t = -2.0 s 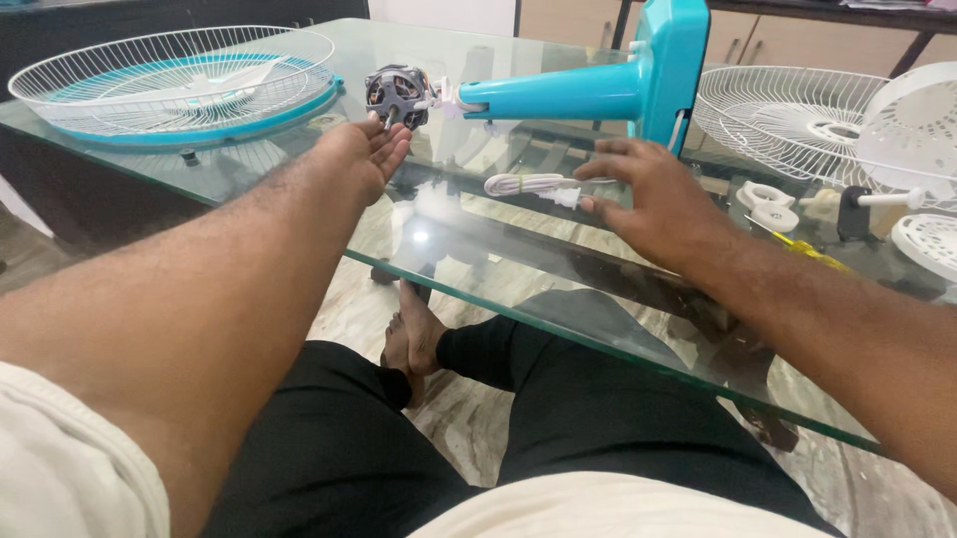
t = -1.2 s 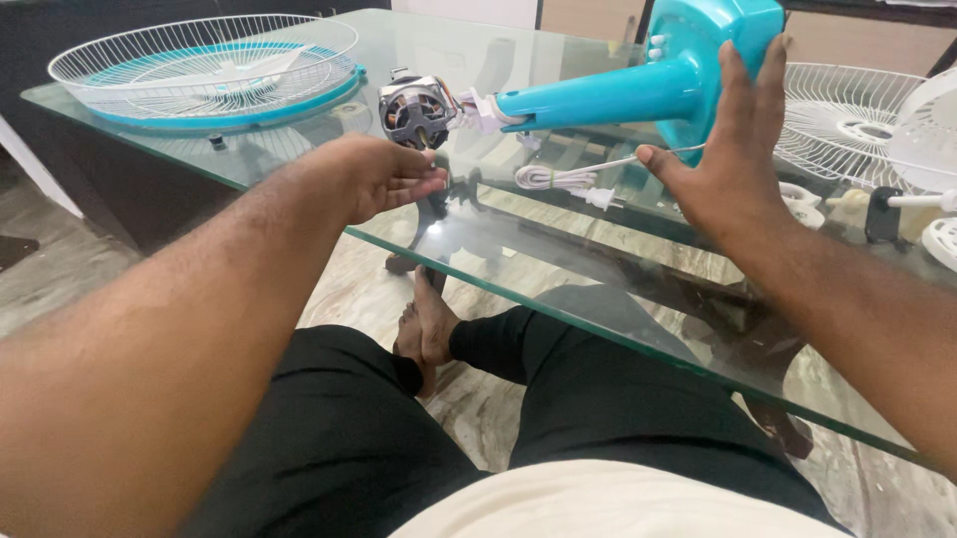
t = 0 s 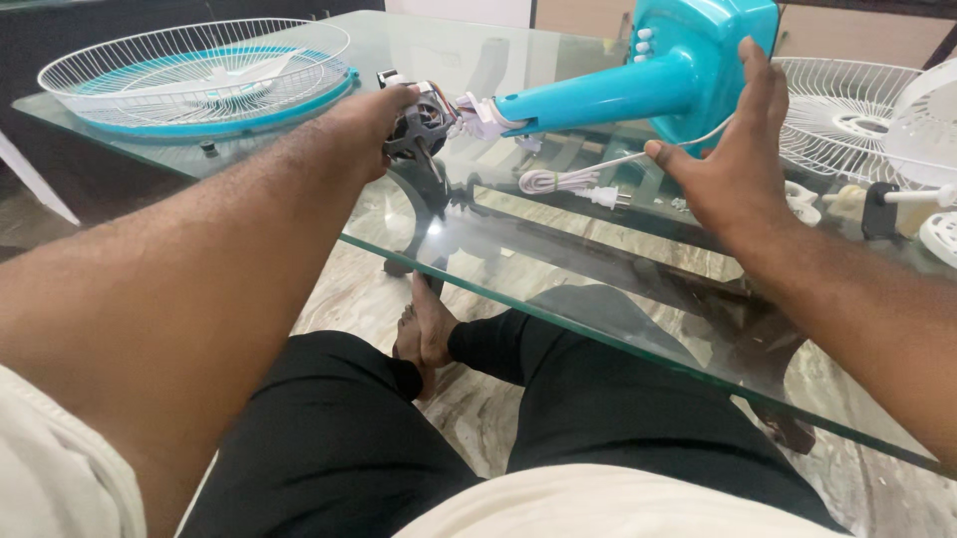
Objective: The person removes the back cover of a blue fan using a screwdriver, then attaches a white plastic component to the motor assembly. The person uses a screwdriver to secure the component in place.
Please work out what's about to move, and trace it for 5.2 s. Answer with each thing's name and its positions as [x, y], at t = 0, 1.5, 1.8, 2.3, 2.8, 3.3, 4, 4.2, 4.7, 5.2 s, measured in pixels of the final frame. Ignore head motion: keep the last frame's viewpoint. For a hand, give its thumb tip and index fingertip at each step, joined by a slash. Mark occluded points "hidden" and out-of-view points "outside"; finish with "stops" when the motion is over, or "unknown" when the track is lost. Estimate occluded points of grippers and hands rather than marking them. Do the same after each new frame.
blue fan stand: [670, 79] [676, 75] [677, 75] [668, 74] [663, 75] [659, 78] [654, 78] [655, 79] [650, 75] [646, 77]
fan motor assembly: [417, 120] [416, 126] [419, 117] [410, 56] [414, 70] [422, 117] [426, 143] [430, 147] stops
left hand: [417, 86]/[405, 118] [428, 111]/[405, 136] [430, 107]/[410, 134] [432, 86]/[410, 56] [445, 134]/[385, 25] [435, 174]/[392, 71] [430, 191]/[403, 99] [430, 188]/[415, 99] [424, 199]/[426, 98] [425, 202]/[430, 101]
right hand: [651, 149]/[754, 46] [661, 145]/[752, 52] [654, 156]/[755, 63] [652, 158]/[741, 72] [643, 161]/[729, 77] [645, 163]/[727, 78] [655, 157]/[724, 76] [651, 156]/[717, 82] [647, 154]/[709, 83] [646, 155]/[708, 86]

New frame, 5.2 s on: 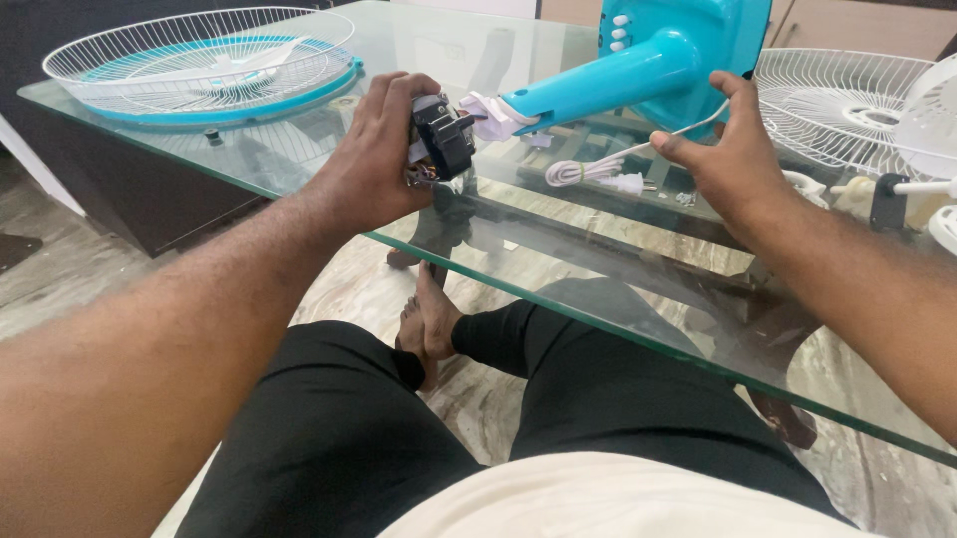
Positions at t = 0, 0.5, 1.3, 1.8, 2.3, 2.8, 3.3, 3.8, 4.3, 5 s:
fan motor assembly: [437, 139] [430, 136] [433, 139] [439, 140] [453, 134] [455, 128] [452, 130] stops
small white plastic disc: [812, 201] [812, 201] [812, 201] [812, 201] [812, 201] [812, 201] [812, 201] [812, 201] [812, 201] [794, 197]
left hand: [428, 190]/[434, 85] [427, 190]/[430, 81] [432, 194]/[424, 81] [475, 197]/[414, 78] [495, 181]/[432, 86] [491, 176]/[443, 84] [486, 178]/[447, 84] [481, 181]/[434, 71] [411, 99]/[400, 84] [404, 103]/[402, 92]
right hand: [655, 144]/[720, 73] [652, 146]/[714, 77] [656, 143]/[717, 75] [633, 162]/[683, 77] [624, 173]/[646, 110] [619, 167]/[604, 150] [724, 156]/[730, 142] [764, 150]/[785, 153] [806, 173]/[812, 174] [774, 189]/[812, 179]

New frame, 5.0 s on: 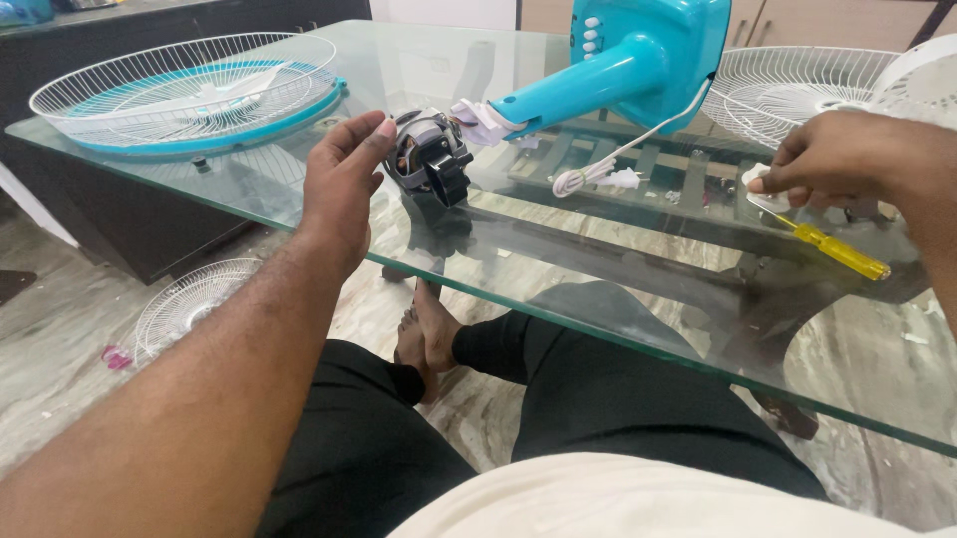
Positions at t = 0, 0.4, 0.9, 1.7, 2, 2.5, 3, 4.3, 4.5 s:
small white plastic disc: [770, 199] [766, 200] [740, 190] [562, 223] [562, 223] [558, 221] [558, 220] [534, 196] [533, 196]
left hand: [387, 127]/[385, 116] [389, 129]/[386, 116] [389, 129]/[386, 117] [384, 132]/[382, 119] [384, 131]/[380, 115] [381, 130]/[379, 119] [380, 130]/[380, 120] [549, 206]/[534, 189] [549, 206]/[533, 184]
right hand: [754, 190]/[791, 178] [760, 190]/[785, 187] [730, 177]/[752, 165] [543, 193]/[575, 202] [556, 189]/[561, 180] [555, 222]/[552, 218] [558, 212]/[553, 210] [543, 196]/[538, 195] [543, 199]/[541, 197]

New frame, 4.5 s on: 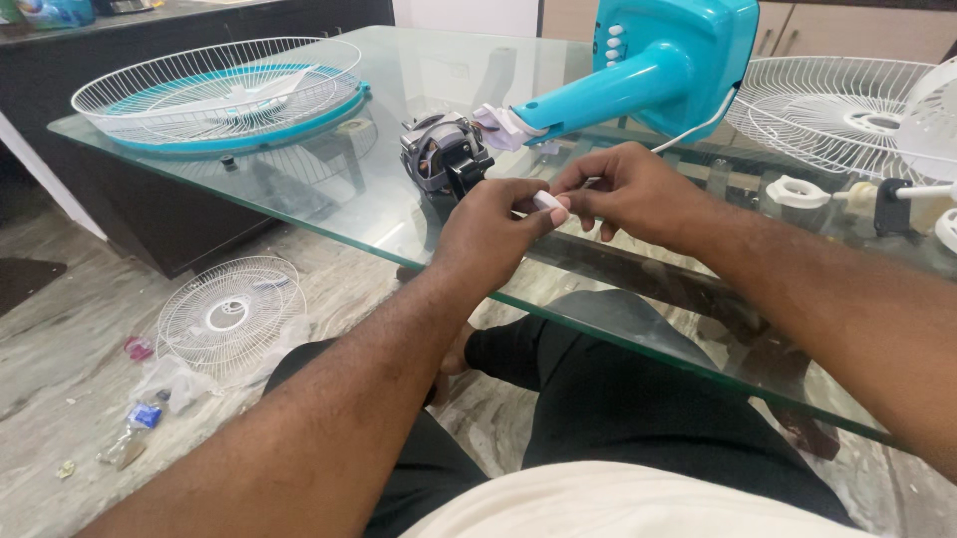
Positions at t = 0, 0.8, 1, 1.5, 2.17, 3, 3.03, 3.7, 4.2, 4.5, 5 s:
small white plastic disc: [549, 202] [547, 199] [546, 200] [531, 188] [517, 175] [535, 174] [537, 174] [499, 185] stops
left hand: [565, 212]/[548, 190] [556, 205]/[546, 176] [556, 205]/[547, 175] [526, 182]/[540, 171] [493, 159]/[530, 162] [468, 154]/[473, 163] [461, 151]/[460, 154] [486, 204]/[413, 111] stops
right hand: [558, 205]/[556, 203] [555, 207]/[554, 208] [552, 207]/[558, 210] [568, 211]/[571, 203] [564, 208]/[571, 203] [545, 181]/[546, 177] [546, 180]/[547, 177] [509, 181]/[510, 177] [506, 184]/[499, 177] [508, 194]/[495, 175] [512, 195]/[497, 180]

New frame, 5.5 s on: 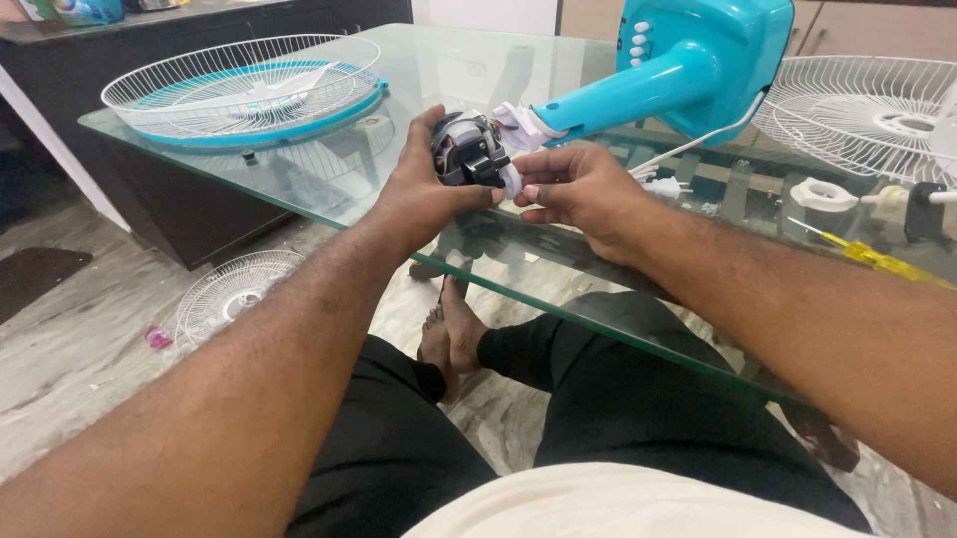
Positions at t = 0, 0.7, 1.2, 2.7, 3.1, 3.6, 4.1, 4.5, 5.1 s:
small white plastic disc: [510, 181] [505, 176] [497, 180] [518, 168] [509, 158] [504, 158] [499, 158] stops
left hand: [495, 201]/[436, 109] [505, 204]/[501, 149] [497, 210]/[499, 162] [489, 172]/[436, 88] [495, 179]/[452, 104] [494, 179]/[458, 103] [494, 183]/[479, 101] [504, 179]/[490, 127] [493, 181]/[476, 106]
right hand: [524, 192]/[509, 173] [528, 186]/[518, 169] [518, 191]/[510, 179] [540, 158]/[534, 162] [523, 159]/[530, 153] [518, 178]/[509, 149] [515, 182]/[506, 151] [533, 184]/[518, 155] [523, 193]/[506, 173]

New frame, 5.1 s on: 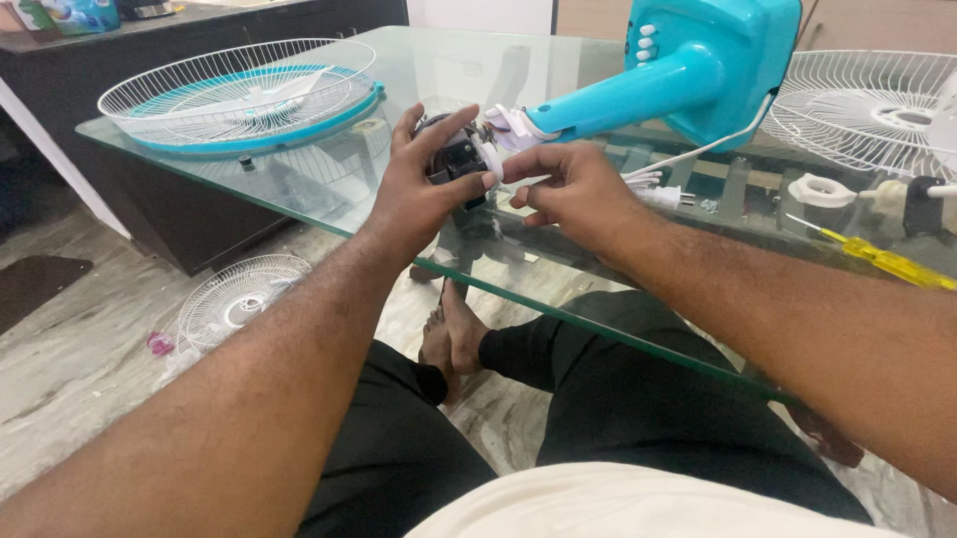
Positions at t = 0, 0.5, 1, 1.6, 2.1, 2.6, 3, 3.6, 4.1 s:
left hand: [491, 185]/[473, 110] [501, 188]/[480, 116] [501, 187]/[477, 118] [501, 187]/[477, 118] [501, 185]/[477, 118] [500, 186]/[479, 118] [506, 188]/[478, 117] [500, 203]/[461, 99] [490, 213]/[435, 84]
right hand: [521, 196]/[504, 176] [519, 203]/[498, 179] [519, 195]/[508, 156] [514, 193]/[504, 160] [516, 200]/[502, 159] [519, 197]/[505, 164] [515, 200]/[505, 174] [515, 197]/[511, 151] [509, 201]/[482, 176]

